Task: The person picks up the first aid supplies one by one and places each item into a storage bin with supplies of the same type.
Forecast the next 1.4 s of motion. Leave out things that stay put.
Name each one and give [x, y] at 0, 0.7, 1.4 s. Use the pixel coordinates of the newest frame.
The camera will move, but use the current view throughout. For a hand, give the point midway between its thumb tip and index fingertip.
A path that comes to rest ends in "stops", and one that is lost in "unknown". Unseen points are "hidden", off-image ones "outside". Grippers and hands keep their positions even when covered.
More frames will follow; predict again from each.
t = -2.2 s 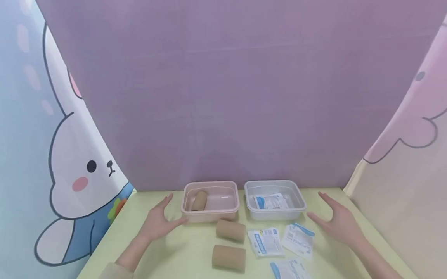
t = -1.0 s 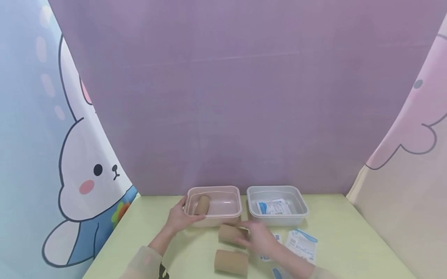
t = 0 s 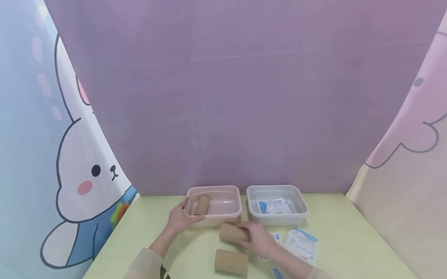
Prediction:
tan bandage roll: [234, 233] [254, 218] [224, 196]
right hand: [235, 235] [254, 218] [226, 196]

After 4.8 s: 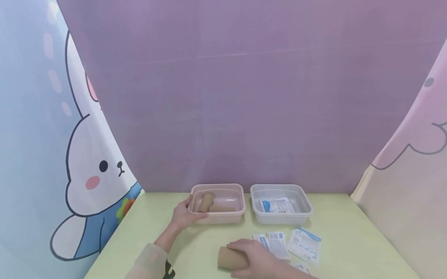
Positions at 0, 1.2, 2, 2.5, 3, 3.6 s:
tan bandage roll: [234, 260] [238, 224] [232, 206] [229, 199] [225, 196] [222, 197]
right hand: [227, 260] [234, 224] [229, 205] [225, 199] [221, 195] [220, 196]

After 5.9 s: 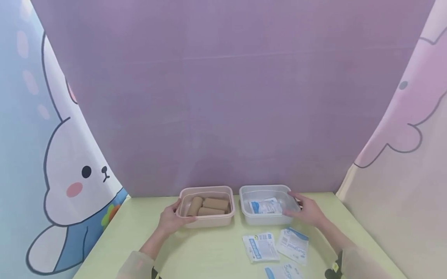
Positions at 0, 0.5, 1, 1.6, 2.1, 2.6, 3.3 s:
white gauze packet with blue label: [261, 246] [261, 246] [261, 246] [266, 248] [264, 247] [259, 242] [243, 204]
left hand: [186, 208] [187, 206] [241, 218] [271, 248] [264, 251] [260, 245] [243, 206]

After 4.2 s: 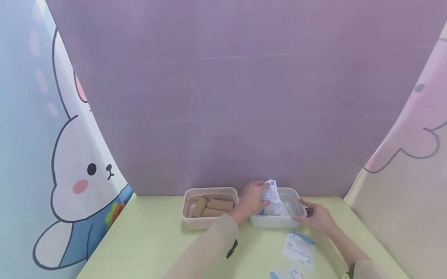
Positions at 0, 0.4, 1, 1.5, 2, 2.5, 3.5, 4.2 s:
white gauze packet with blue label: [269, 194] [271, 198] [270, 206] stops
white and blue dressing packet: [288, 275] [288, 275] [288, 275] [288, 275] [288, 275] [298, 278] [301, 267] [265, 192]
left hand: [269, 193] [270, 198] [269, 200] [279, 202] [302, 273] outside [299, 267] [265, 194]

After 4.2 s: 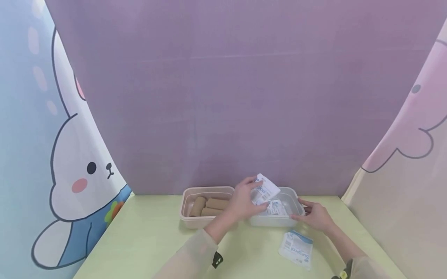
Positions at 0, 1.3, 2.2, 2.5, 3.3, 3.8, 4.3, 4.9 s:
white and blue dressing packet: [264, 191] [267, 194] [269, 205] stops
white packet with blue stripe: [296, 248] [296, 248] [296, 248] [296, 248] [302, 249] [302, 249] [301, 256] [295, 259]
left hand: [264, 193] [268, 199] [271, 195] [280, 196] [309, 252] [309, 256] [303, 261] [297, 262]

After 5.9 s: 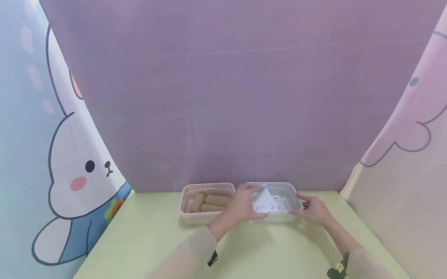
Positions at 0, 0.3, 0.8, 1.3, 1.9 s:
white packet with blue stripe: [263, 201] [263, 190] [268, 185] [268, 188] [272, 191]
left hand: [264, 202] [263, 190] [267, 185] [267, 187] [271, 192]

